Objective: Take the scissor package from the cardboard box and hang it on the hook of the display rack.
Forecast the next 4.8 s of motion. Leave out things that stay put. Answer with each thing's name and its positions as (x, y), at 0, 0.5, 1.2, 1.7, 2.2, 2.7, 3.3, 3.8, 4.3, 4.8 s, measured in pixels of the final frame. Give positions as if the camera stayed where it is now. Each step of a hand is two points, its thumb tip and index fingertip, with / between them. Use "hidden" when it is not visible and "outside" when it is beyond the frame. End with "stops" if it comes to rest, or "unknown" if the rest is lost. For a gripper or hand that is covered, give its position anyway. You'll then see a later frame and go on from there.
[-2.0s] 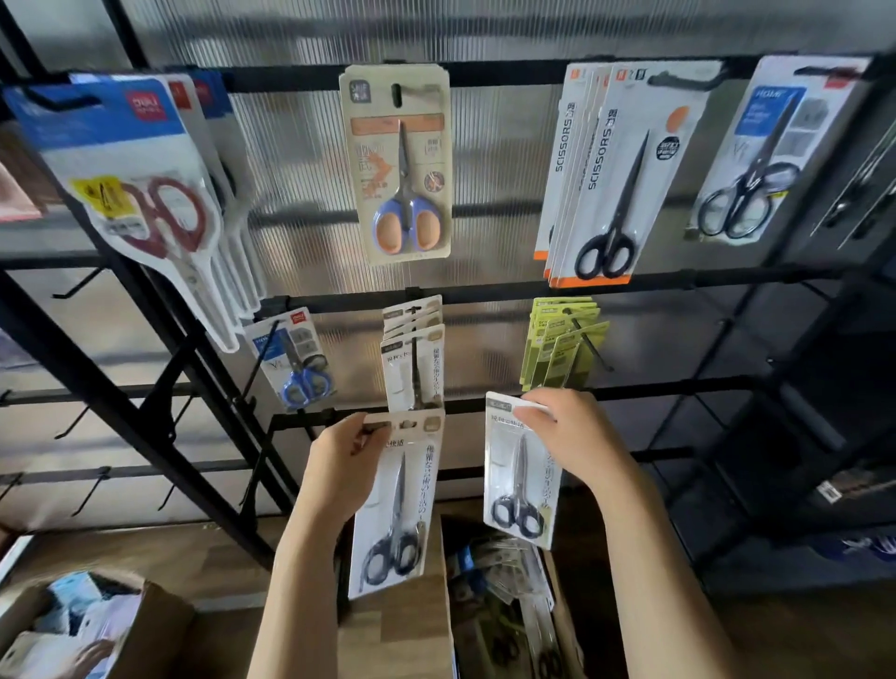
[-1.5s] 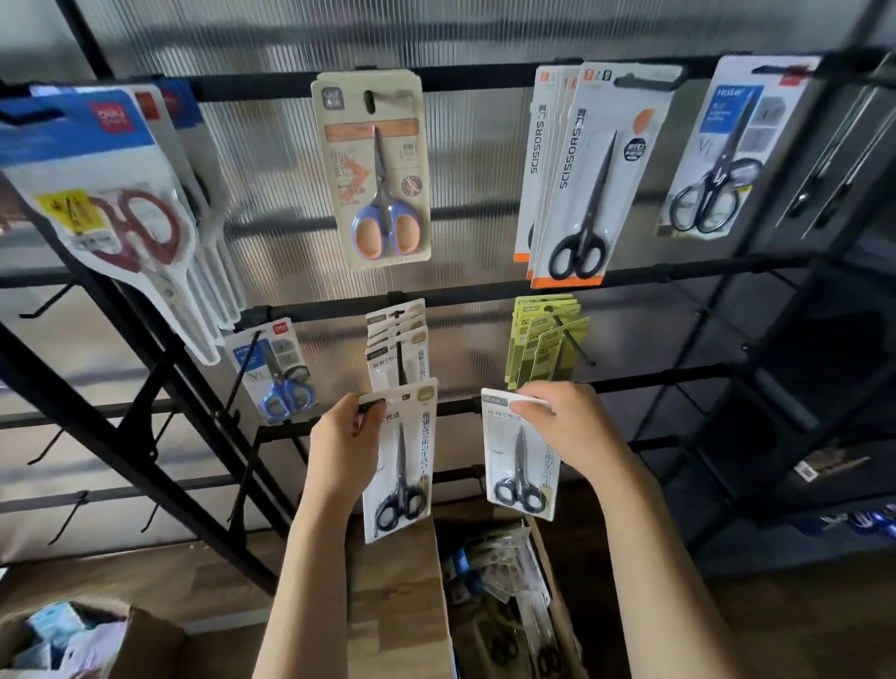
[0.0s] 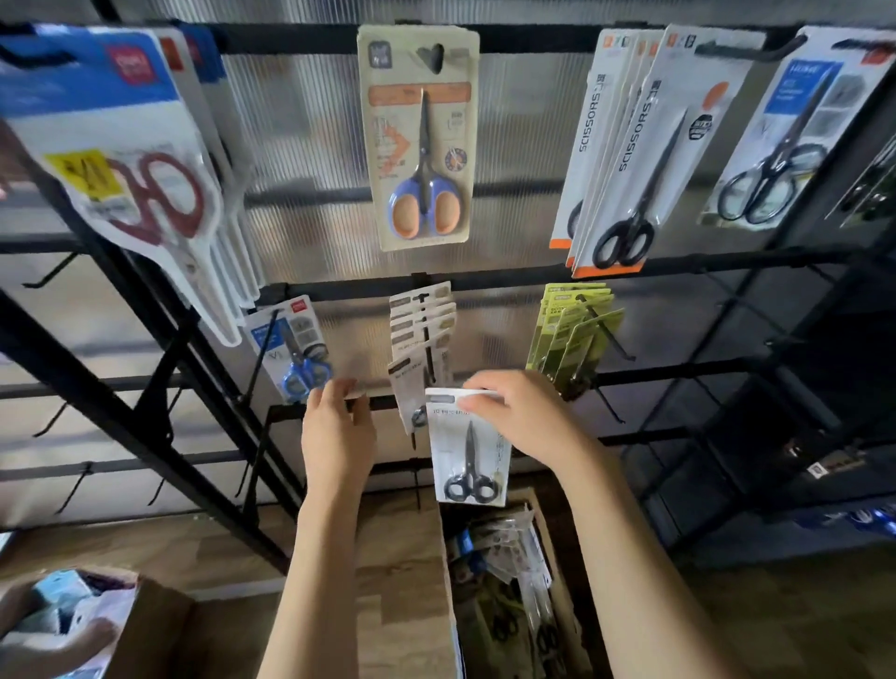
white pack of black scissors: (469, 447) (442, 444) (439, 433) (433, 406) (430, 404) (416, 403) stops
left hand: (355, 397)/(350, 379) (351, 422)/(353, 408) (362, 432)/(367, 421) (374, 454)/(376, 448) (398, 465)/(397, 460) (509, 513)/(506, 502) (499, 609)/(494, 586) (475, 589)/(475, 568) (472, 560)/(467, 524) (463, 551)/(464, 545)
right hand: (461, 397)/(460, 402) (423, 379)/(415, 376) (424, 374)/(414, 369) (437, 356)/(419, 352) (447, 365)/(444, 350) (555, 494)/(554, 475) (551, 638)/(558, 614) (540, 620)/(542, 599) (531, 600)/(527, 575) (533, 606)/(532, 580)

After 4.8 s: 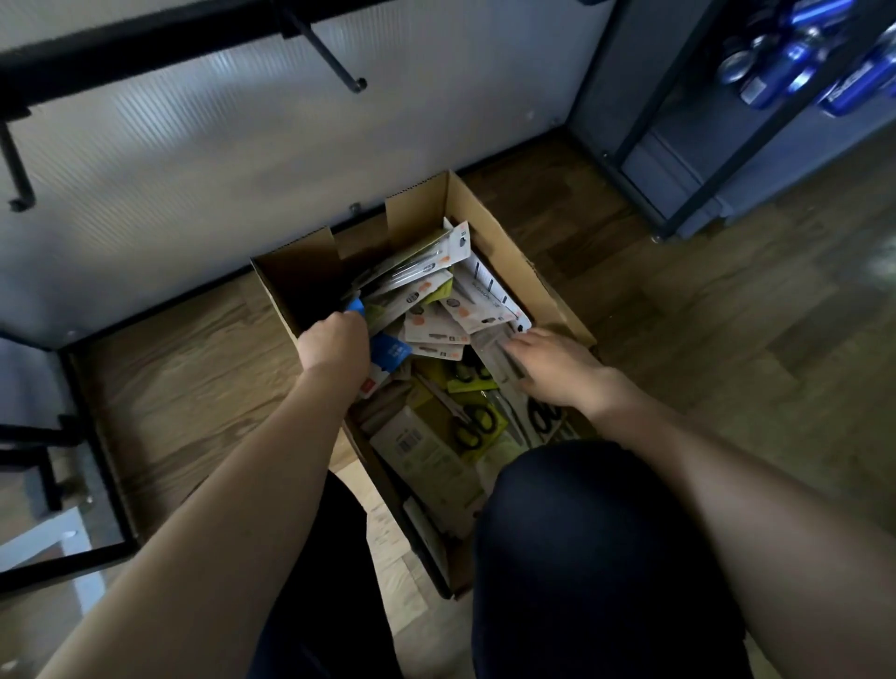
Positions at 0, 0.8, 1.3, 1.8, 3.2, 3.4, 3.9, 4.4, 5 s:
blue and white Deli scissors pack: (356, 309) (359, 317) (374, 320) (364, 324) hidden hidden hidden hidden hidden
white pack of black scissors: (515, 384) (506, 375) (495, 396) (481, 400) hidden hidden hidden hidden hidden
left hand: (345, 339)/(346, 327) (342, 350)/(350, 333) (352, 351)/(357, 339) (345, 361)/(350, 342) unknown
right hand: (515, 374)/(499, 334) (496, 363)/(502, 348) (489, 395)/(498, 369) (460, 386)/(471, 332) unknown

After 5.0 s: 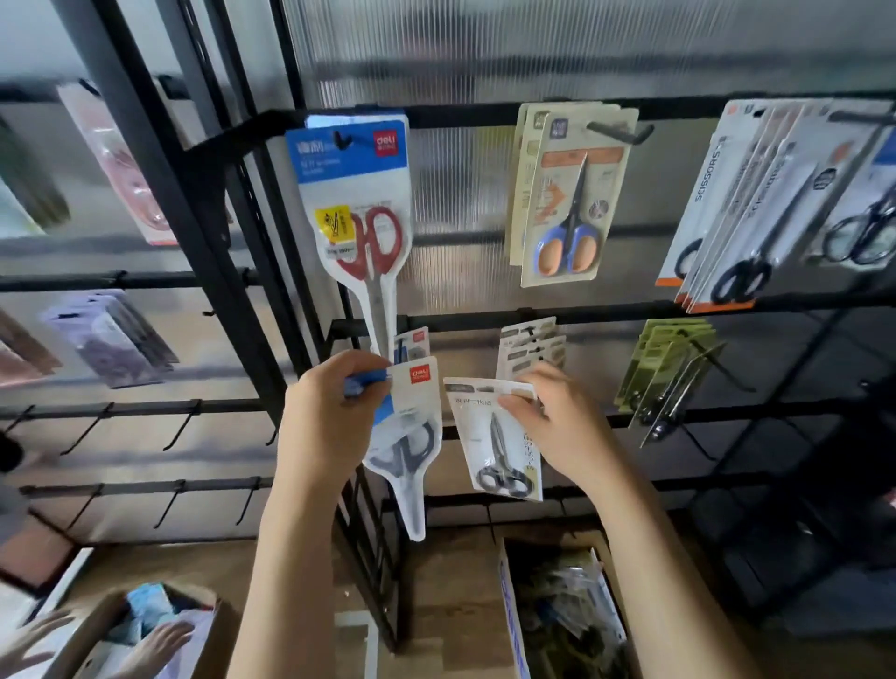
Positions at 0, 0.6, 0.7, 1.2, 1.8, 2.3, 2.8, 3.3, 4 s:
blue and white Deli scissors pack: (400, 438) (375, 237) (372, 233) (352, 255) (364, 235) (364, 223) hidden hidden hidden
white pack of black scissors: (496, 438) (500, 392) (496, 385) (489, 393) (512, 418) (574, 461) (742, 454) (831, 445) (810, 444)
left hand: (376, 379)/(384, 360) (313, 127)/(300, 82) (305, 117)/(289, 67) (306, 131)/(285, 79) (316, 167)/(249, 127) (441, 345)/(417, 365) (744, 379)/(727, 370) (811, 360)/(803, 353) (782, 361)/(776, 357)
right hand: (499, 391)/(511, 392) (507, 339)/(517, 346) (502, 333)/(510, 340) (487, 335)/(493, 336) (512, 356)/(513, 357) (598, 405)/(603, 416) (849, 399)/(845, 407) outside outside

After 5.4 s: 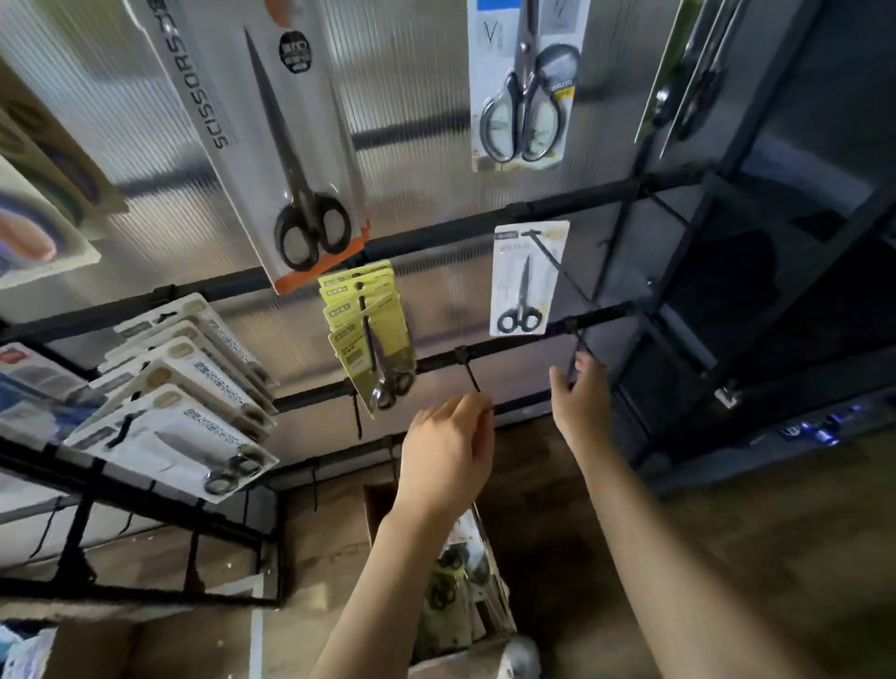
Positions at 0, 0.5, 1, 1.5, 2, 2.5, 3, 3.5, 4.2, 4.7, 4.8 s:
green pack of black scissors: hidden hidden (433, 585) (433, 585) (434, 587) (431, 589) (433, 593) (425, 589) (383, 601) (286, 629) (239, 637)
green pack of black scissors: hidden hidden hidden hidden (460, 594) (463, 597) (465, 598) (467, 578) (472, 577) (467, 536) (456, 510)
left hand: (484, 414)/(489, 412) (424, 564)/(428, 548) (420, 608)/(420, 593) (447, 593)/(437, 580) (447, 582)/(420, 561) (448, 584)/(416, 566) (435, 576)/(417, 588) (432, 591)/(426, 588) (399, 573)/(396, 579) (341, 546)/(334, 546) (315, 537)/(306, 534)
right hand: (556, 367)/(575, 357) (486, 567)/(498, 550) (458, 599)/(461, 583) (463, 601)/(465, 582) (458, 606)/(468, 591) (458, 623)/(476, 606) (468, 621)/(472, 619) (490, 596)/(491, 588) (496, 585)/(501, 580) (529, 539)/(511, 528) (513, 522)/(496, 507)

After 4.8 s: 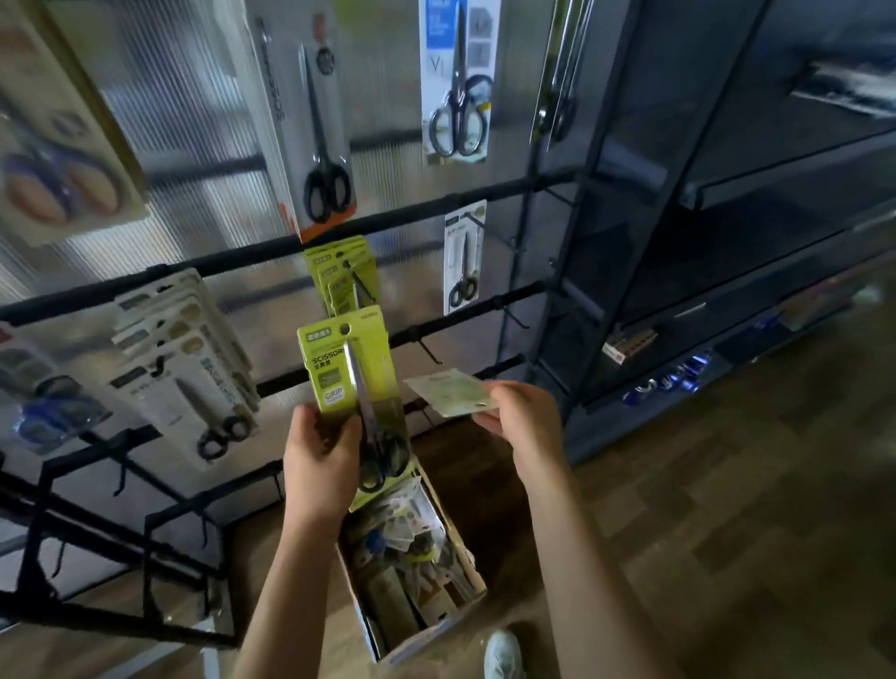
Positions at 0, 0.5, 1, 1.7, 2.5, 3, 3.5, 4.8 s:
green pack of black scissors: (357, 400) (284, 391) (280, 392) (290, 356) (336, 355) (380, 358) (380, 351) hidden
green pack of black scissors: (451, 392) (425, 325) (435, 379) (393, 361) (383, 323) (355, 289) stops
left hand: (353, 415)/(347, 411) (277, 359)/(279, 372) (281, 353)/(282, 362) (271, 330)/(279, 344) (320, 343)/(326, 339) (365, 341)/(369, 352) (365, 339)/(370, 344) (396, 572)/(392, 569)
right hand: (492, 394)/(478, 387) (445, 332)/(440, 329) (455, 313)/(458, 338) (394, 302)/(406, 329) (388, 281)/(398, 291) (455, 326)/(457, 328) (454, 335)/(456, 335) (432, 556)/(440, 545)

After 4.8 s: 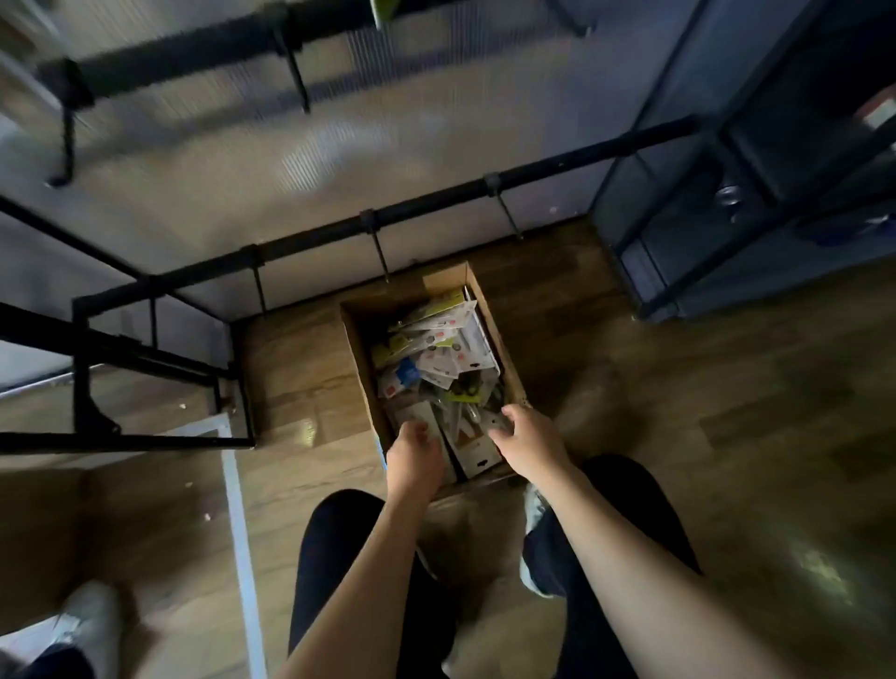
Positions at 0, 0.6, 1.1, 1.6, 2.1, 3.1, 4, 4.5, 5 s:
white pack of black scissors: (469, 441) (465, 443) (465, 443) (465, 441) (495, 429) (763, 214) hidden hidden hidden
left hand: (430, 435)/(424, 427) (441, 437)/(433, 424) (437, 456)/(448, 435) (435, 443)/(431, 436) (419, 423)/(422, 426) (306, 204)/(248, 210) unknown
right hand: (488, 425)/(500, 408) (471, 456)/(474, 457) (470, 451)/(477, 445) (476, 452)/(487, 447) (511, 453)/(515, 445) (648, 312)/(686, 265) unknown

